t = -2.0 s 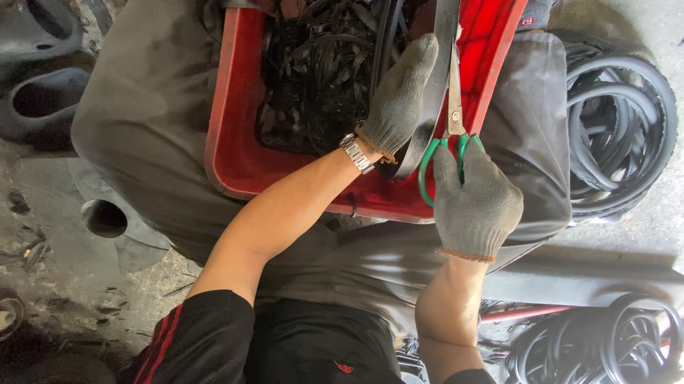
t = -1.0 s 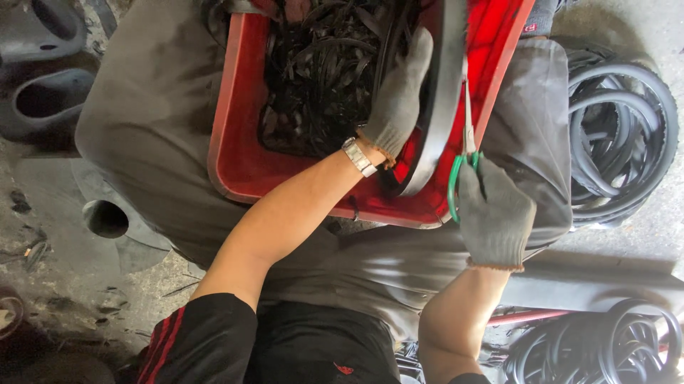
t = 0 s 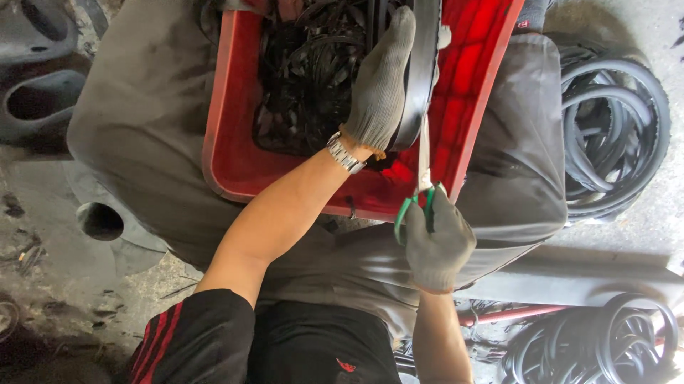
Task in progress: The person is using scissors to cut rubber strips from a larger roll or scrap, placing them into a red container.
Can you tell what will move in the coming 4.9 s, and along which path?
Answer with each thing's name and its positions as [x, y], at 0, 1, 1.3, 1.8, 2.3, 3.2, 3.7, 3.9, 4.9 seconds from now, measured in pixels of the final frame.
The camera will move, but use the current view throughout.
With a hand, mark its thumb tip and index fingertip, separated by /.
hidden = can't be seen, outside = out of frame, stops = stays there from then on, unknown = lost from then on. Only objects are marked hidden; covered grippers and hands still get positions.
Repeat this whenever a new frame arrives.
green-handled scissors: [424, 177] [422, 157] [424, 152] [430, 144] [440, 131] [452, 124] [467, 110] [458, 126] [432, 183]
black rubber ring: [411, 62] [412, 65] [412, 66] [416, 68] [421, 70] [426, 71] [434, 70] [429, 78] [412, 88]
left hand: [406, 24]/[440, 34] [403, 31]/[430, 40] [403, 35]/[432, 46] [412, 49]/[428, 31] [421, 51]/[433, 62] [427, 64]/[442, 55] [433, 73]/[457, 77] [422, 62]/[429, 59] [405, 38]/[431, 35]
right hand: [418, 202]/[425, 190] [404, 178]/[426, 179] [405, 174]/[428, 172] [413, 167]/[432, 168] [424, 157]/[442, 152] [439, 149]/[461, 139] [453, 136]/[469, 126] [455, 148]/[467, 135] [424, 202]/[437, 189]

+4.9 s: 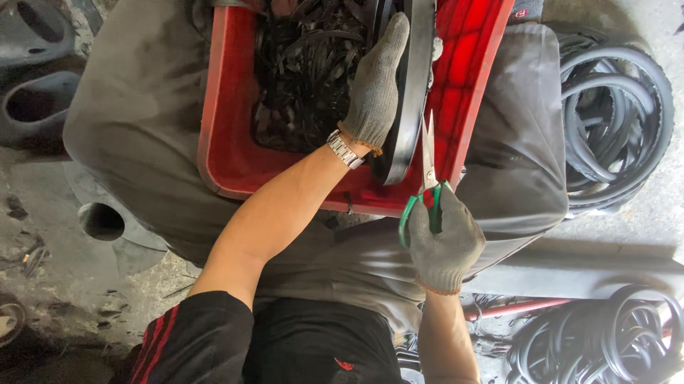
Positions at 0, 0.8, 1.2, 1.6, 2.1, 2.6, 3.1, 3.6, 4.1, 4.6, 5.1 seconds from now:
green-handled scissors: [430, 178] [422, 166] [427, 158] [431, 149] [446, 132] [457, 167] [427, 185] [409, 164] [409, 154] [410, 147] [417, 138]
black rubber ring: [407, 81] [404, 81] [408, 82] [411, 83] [417, 85] [416, 82] [402, 70] [392, 68] [393, 69] [394, 68] [398, 71]
left hand: [399, 30]/[427, 26] [392, 45]/[400, 21] [395, 43]/[416, 25] [400, 42]/[426, 32] [413, 52]/[426, 35] [403, 28]/[431, 18] [395, 28]/[429, 26] [380, 18]/[412, 28] [378, 33]/[392, 10] [380, 35]/[399, 16] [387, 47]/[397, 20]
right hand: [422, 198]/[435, 184] [406, 188]/[426, 184] [411, 181]/[429, 179] [417, 175]/[435, 168] [432, 158]/[451, 146] [454, 186]/[467, 171] [427, 204]/[437, 186] [398, 188]/[419, 174] [394, 177]/[415, 168] [394, 170]/[415, 160] [402, 163]/[423, 152]

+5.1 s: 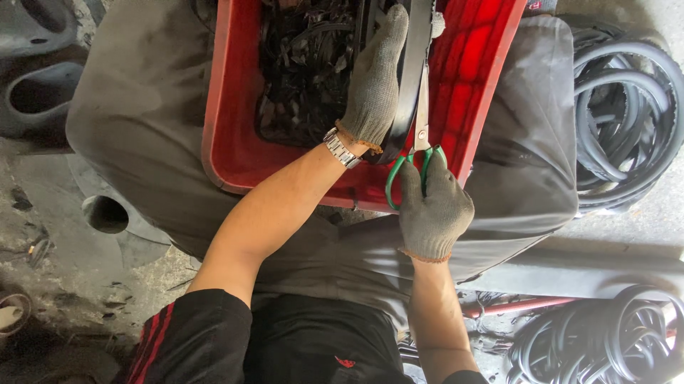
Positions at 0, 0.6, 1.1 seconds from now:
green-handled scissors: [422, 135] [430, 126] [437, 120]
left hand: [393, 42]/[404, 14] [399, 40]/[416, 20] [404, 37]/[420, 24]
right hand: [406, 161]/[428, 150] [415, 154]/[433, 140] [426, 149]/[445, 130]

